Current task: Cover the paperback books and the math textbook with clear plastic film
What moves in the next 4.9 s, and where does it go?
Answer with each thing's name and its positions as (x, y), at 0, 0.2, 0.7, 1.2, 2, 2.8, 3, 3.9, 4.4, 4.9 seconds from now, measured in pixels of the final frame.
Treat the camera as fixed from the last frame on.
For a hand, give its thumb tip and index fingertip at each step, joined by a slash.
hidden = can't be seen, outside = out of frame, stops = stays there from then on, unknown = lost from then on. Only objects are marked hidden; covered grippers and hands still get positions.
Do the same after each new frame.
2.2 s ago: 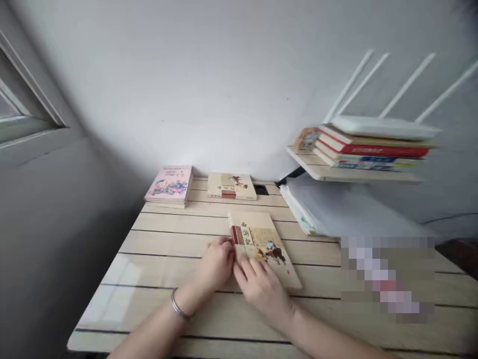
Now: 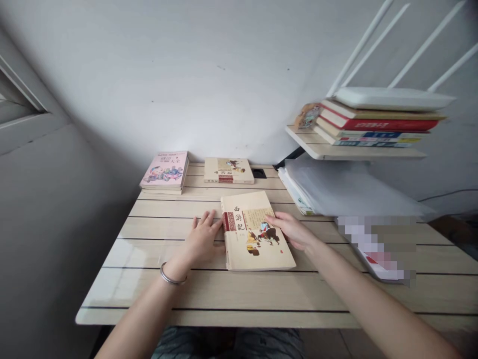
left hand: (225, 248)/(223, 220) (225, 251)/(223, 220) (223, 252)/(222, 219) (222, 253)/(222, 219) (229, 263)/(222, 219) (229, 264)/(221, 218) (228, 263)/(220, 218) (241, 271)/(249, 257) (241, 270)/(249, 257) (236, 266)/(250, 260)
right hand: (262, 218)/(261, 219) (264, 218)/(263, 219) (262, 218)/(261, 219) (261, 219)/(260, 220) (260, 219)/(259, 219) (259, 220)/(262, 219) (256, 215)/(260, 203) (231, 209)/(231, 201) (232, 209)/(230, 201) (238, 208)/(243, 201)

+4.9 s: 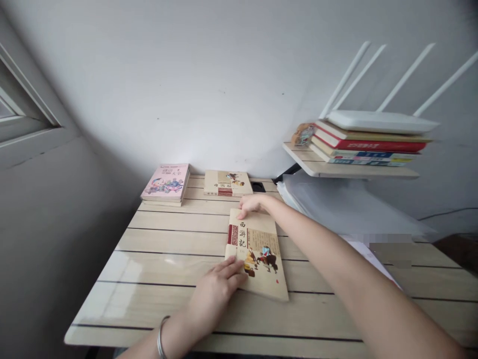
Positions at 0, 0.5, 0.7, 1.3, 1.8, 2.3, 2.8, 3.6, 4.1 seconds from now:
beige illustrated paperback book: (255, 250) (265, 285) (260, 289) (231, 273) (233, 271) (232, 271) (232, 272) (229, 263) (229, 267)
clear plastic book cover: (217, 245) (242, 254) (241, 254) (229, 244) (231, 244) (231, 244) (231, 242) (227, 223) (223, 210)
left hand: (233, 284)/(248, 278) (206, 289)/(206, 280) (209, 292)/(209, 277) (202, 271)/(199, 255) (203, 310)/(213, 270) (200, 311)/(213, 268) (210, 283)/(212, 289) (188, 216)/(187, 218) (209, 208)/(209, 197)
right hand: (237, 222)/(242, 215) (264, 243)/(271, 244) (263, 249)/(267, 250) (249, 250)/(263, 254) (258, 266)/(259, 262) (269, 320)/(252, 288) (270, 292)/(257, 289) (258, 221)/(259, 232) (251, 221)/(252, 229)

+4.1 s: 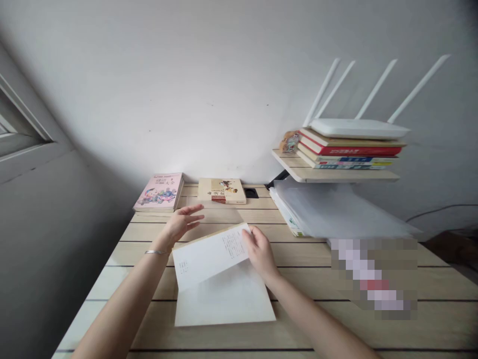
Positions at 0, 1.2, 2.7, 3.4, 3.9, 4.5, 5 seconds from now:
left hand: (201, 217)/(202, 207) (189, 214)/(192, 210) (192, 231)/(187, 228) (192, 230)/(187, 231) (192, 229)/(188, 231) (192, 229)/(187, 233) (188, 230)/(186, 234)
right hand: (243, 230)/(244, 238) (242, 229)/(251, 237) (250, 230)/(251, 225) (247, 230)/(251, 225) (249, 229)/(252, 229) (249, 230)/(252, 229) (248, 230)/(248, 229)

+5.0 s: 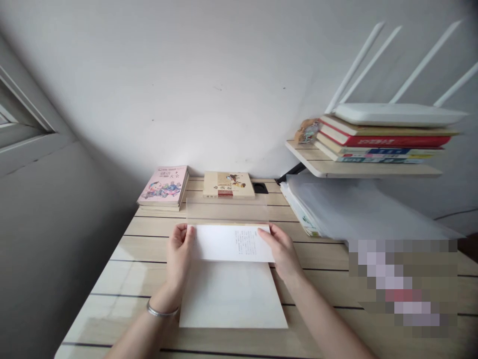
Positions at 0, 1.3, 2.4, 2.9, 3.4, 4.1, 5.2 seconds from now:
left hand: (193, 226)/(191, 231) (199, 230)/(190, 231) (200, 230)/(190, 232) (199, 229)/(190, 232) (196, 229)/(191, 227) (195, 229)/(191, 230) (205, 232)/(198, 230)
right hand: (258, 228)/(257, 227) (258, 230)/(255, 234) (262, 228)/(260, 222) (263, 225)/(261, 225) (260, 228)/(258, 237) (257, 230)/(253, 232) (258, 227)/(256, 235)

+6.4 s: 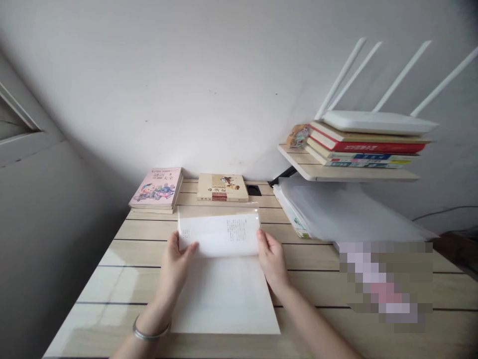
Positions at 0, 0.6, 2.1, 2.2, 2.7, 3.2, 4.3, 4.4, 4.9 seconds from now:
beige illustrated paperback book: (222, 269) (224, 268) (224, 267) (224, 267) (224, 267) (224, 281) (223, 289) stops
clear plastic book cover: (218, 216) (221, 218) (222, 221) (222, 221) (222, 222) (224, 246) (223, 283) stops
left hand: (198, 241)/(189, 232) (196, 236)/(191, 233) (194, 240)/(192, 243) (192, 239)/(191, 245) (193, 240)/(191, 239) (188, 253)/(189, 253) (183, 315)/(190, 279) (175, 291)/(178, 266) (231, 269)/(231, 250)
right hand: (259, 231)/(251, 239) (255, 234)/(252, 243) (254, 240)/(256, 246) (255, 239)/(259, 249) (254, 238)/(256, 245) (261, 254)/(260, 256) (263, 331)/(263, 290) (271, 316)/(271, 281) (265, 300)/(265, 276)

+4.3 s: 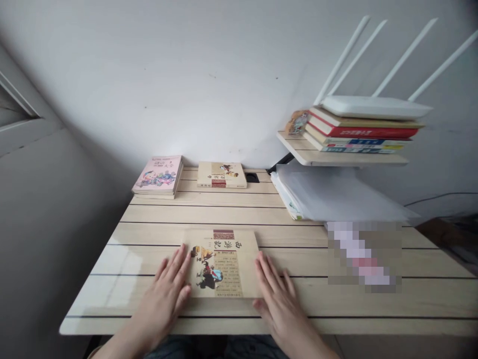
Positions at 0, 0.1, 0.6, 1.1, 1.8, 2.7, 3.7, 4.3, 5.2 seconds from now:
beige illustrated paperback book: (222, 262) (222, 263) (221, 262) (220, 269) (223, 226) (228, 222) (232, 216) (229, 216) (227, 223)
clear plastic book cover: (222, 257) (222, 258) (221, 259) (219, 267) (219, 226) (225, 222) (229, 216) (227, 216) (225, 223)
left hand: (186, 284)/(192, 255) (179, 265)/(180, 245) (229, 246)/(229, 231) (229, 251)/(223, 236) (214, 207)/(209, 211) (210, 204)/(217, 209) (202, 206)/(202, 203) (208, 206)/(210, 211) (206, 212)/(202, 210)
right hand: (256, 295)/(257, 262) (264, 284)/(264, 256) (259, 271)/(259, 252) (261, 267)/(261, 254) (242, 213)/(241, 214) (245, 204)/(242, 206) (249, 196)/(247, 202) (247, 197)/(244, 203) (241, 205)/(239, 210)

